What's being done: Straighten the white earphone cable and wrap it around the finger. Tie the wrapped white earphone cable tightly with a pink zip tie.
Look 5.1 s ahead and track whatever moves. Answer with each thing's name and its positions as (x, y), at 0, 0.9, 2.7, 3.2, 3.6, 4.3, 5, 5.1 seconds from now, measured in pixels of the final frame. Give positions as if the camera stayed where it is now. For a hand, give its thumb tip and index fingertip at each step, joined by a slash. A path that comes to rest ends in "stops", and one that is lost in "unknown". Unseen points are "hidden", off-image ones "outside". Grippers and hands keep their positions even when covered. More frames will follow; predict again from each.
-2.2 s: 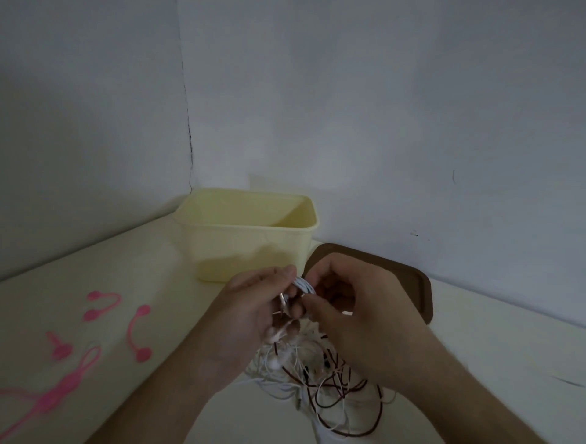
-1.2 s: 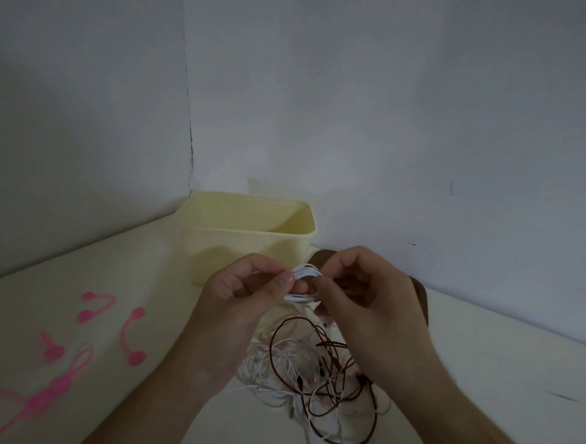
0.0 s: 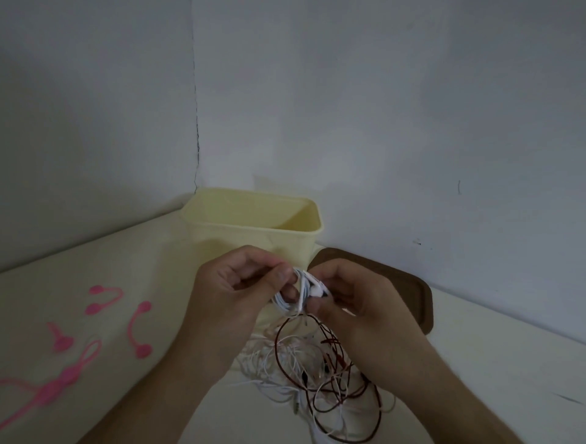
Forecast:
white earphone cable: (300, 289) (299, 292) (273, 297) (287, 289) (285, 293) (289, 296) (299, 296) (297, 292)
pink cable tie: (131, 329) (131, 329) (192, 232) (302, 254) (300, 261) (296, 267) (298, 274) (296, 269)
left hand: (287, 272)/(286, 270) (294, 276)/(289, 273) (268, 277)/(277, 273) (283, 269)/(289, 263) (282, 271)/(287, 268) (284, 273)/(291, 266) (293, 280)/(296, 269) (288, 277)/(290, 265)
right hand: (310, 300)/(305, 291) (309, 281)/(307, 284) (211, 235)/(208, 248) (311, 248)/(309, 261) (317, 245)/(315, 260) (300, 261)/(300, 276) (303, 266)/(300, 271) (310, 262)/(293, 274)

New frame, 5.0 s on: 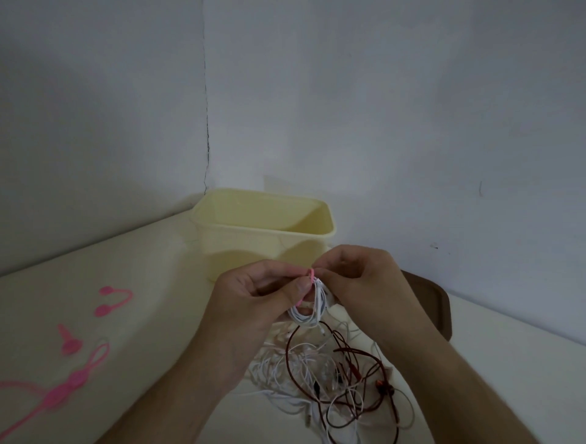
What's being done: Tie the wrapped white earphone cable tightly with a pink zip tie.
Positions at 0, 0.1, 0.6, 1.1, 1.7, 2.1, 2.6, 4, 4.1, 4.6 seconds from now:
white earphone cable: (311, 303) (309, 299) (302, 308) (306, 307) (303, 301) (298, 306) (312, 295) (296, 297) (292, 299) (278, 289)
pink cable tie: (309, 279) (308, 274) (308, 274) (308, 288) (299, 292) (304, 286) (320, 276) (309, 278) stops
left hand: (306, 287)/(308, 275) (301, 283)/(302, 271) (302, 285)/(303, 275) (305, 282)/(307, 277) (296, 281)/(300, 274) (296, 284)/(302, 276) (305, 296)/(316, 278) (298, 279)/(310, 269) (304, 277)/(304, 265) (301, 287)/(305, 277)
right hand: (315, 271)/(313, 276) (323, 268)/(306, 280) (309, 290)/(299, 283) (306, 285)/(305, 272) (302, 294)/(310, 282) (309, 283)/(319, 288) (324, 265)/(332, 265) (313, 275)/(320, 269) (311, 279)/(318, 272) (313, 283)/(309, 276)

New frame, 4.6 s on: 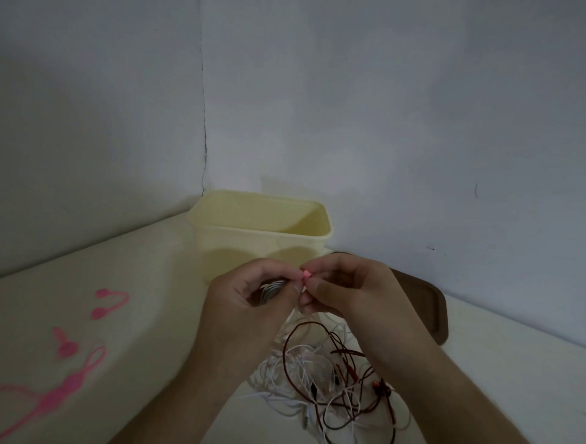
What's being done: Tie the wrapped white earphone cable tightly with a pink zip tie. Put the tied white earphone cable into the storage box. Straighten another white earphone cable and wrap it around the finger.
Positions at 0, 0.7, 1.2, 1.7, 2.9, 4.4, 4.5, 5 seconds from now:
white earphone cable: (276, 291) (296, 310) (326, 257) (275, 259) hidden hidden hidden hidden
pink cable tie: (305, 277) (317, 281) (359, 247) (264, 256) hidden hidden hidden hidden
white earphone cable: hidden hidden hidden hidden (332, 315) (338, 272) (339, 267) (306, 274)
left hand: (298, 288)/(302, 278) (297, 275)/(293, 243) (251, 258)/(246, 273) (262, 265)/(259, 274) (304, 344)/(306, 355) (263, 263)/(265, 287) (250, 259)/(249, 282) (281, 269)/(287, 290)
right hand: (310, 284)/(306, 278) (314, 284)/(323, 289) (353, 247)/(353, 256) (298, 262)/(281, 242) (367, 316)/(362, 326) (412, 244)/(404, 241) (424, 246)/(416, 248) (344, 273)/(335, 264)

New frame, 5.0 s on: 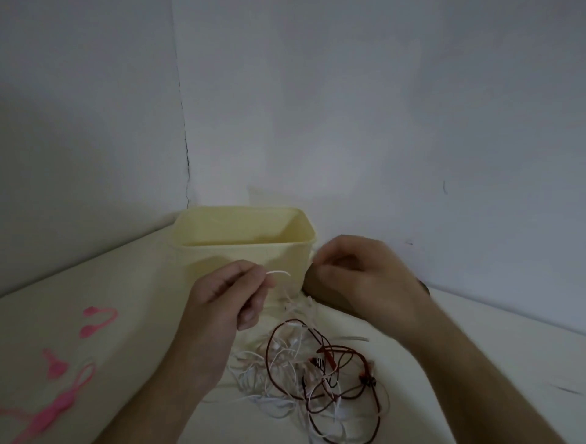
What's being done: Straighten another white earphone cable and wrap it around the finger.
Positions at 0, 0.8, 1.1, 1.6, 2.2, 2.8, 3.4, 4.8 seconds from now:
white earphone cable: (286, 276) (355, 224) (341, 239) (282, 283) (304, 261) (317, 226) (284, 285) (298, 267)
left hand: (262, 274)/(269, 293) (232, 258)/(223, 286) (240, 267)/(242, 290) (285, 289)/(293, 307) (213, 255)/(217, 290) (233, 277)/(229, 272) (253, 262)/(249, 303) (257, 271)/(255, 306)
right hand: (322, 273)/(313, 265) (433, 212)/(435, 217) (403, 219)/(395, 224) (295, 281)/(291, 300) (341, 262)/(351, 282) (375, 235)/(372, 254) (315, 273)/(323, 292) (338, 249)/(337, 273)

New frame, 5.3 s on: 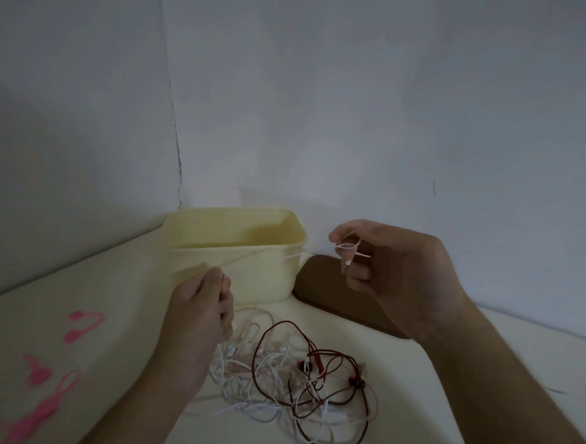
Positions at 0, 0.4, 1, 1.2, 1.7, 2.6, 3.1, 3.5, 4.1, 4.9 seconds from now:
white earphone cable: (293, 255) (296, 281) (279, 294) (275, 294) (274, 295) (272, 292) (274, 296) (271, 293) (265, 303) (270, 293)
left hand: (220, 274)/(222, 294) (242, 274)/(254, 286) (278, 299)/(283, 300) (275, 293)/(277, 295) (274, 297)/(277, 301) (268, 289)/(266, 292) (272, 297)/(271, 295) (268, 292)/(270, 289) (268, 290)/(271, 291) (260, 286)/(267, 285)
right hand: (356, 239)/(335, 247) (323, 264)/(307, 265) (287, 287)/(289, 278) (303, 286)/(291, 283) (303, 288)/(283, 296) (288, 290)/(281, 297) (282, 289)/(281, 297) (278, 294)/(277, 289) (270, 305)/(269, 306) (271, 293)/(274, 285)

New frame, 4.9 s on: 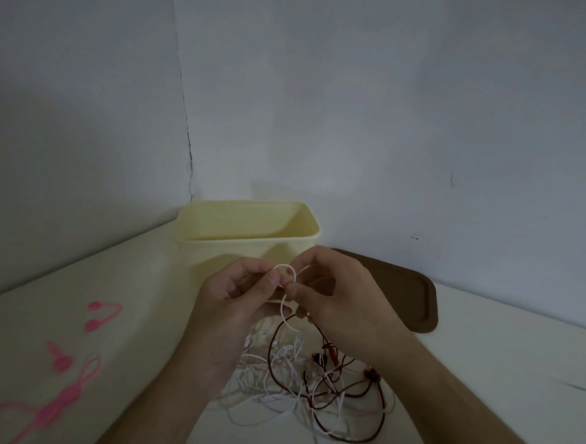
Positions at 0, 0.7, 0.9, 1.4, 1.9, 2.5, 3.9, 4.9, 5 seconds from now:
white earphone cable: (287, 285) (298, 298) (306, 294) (294, 291) (291, 306) (291, 288) (284, 286) (272, 259) (275, 267)
left hand: (277, 278)/(284, 277) (282, 284)/(295, 281) (292, 296)/(297, 283) (283, 291)/(306, 291) (302, 297)/(306, 306) (284, 293)/(307, 291) (290, 288)/(300, 280) (264, 270)/(281, 247) (266, 270)/(288, 259)
right hand: (287, 284)/(291, 277) (308, 282)/(300, 283) (310, 271)/(303, 273) (305, 287)/(299, 281) (305, 284)/(302, 293) (290, 289)/(296, 308) (305, 265)/(313, 290) (287, 293)/(291, 315) (280, 294)/(294, 315)

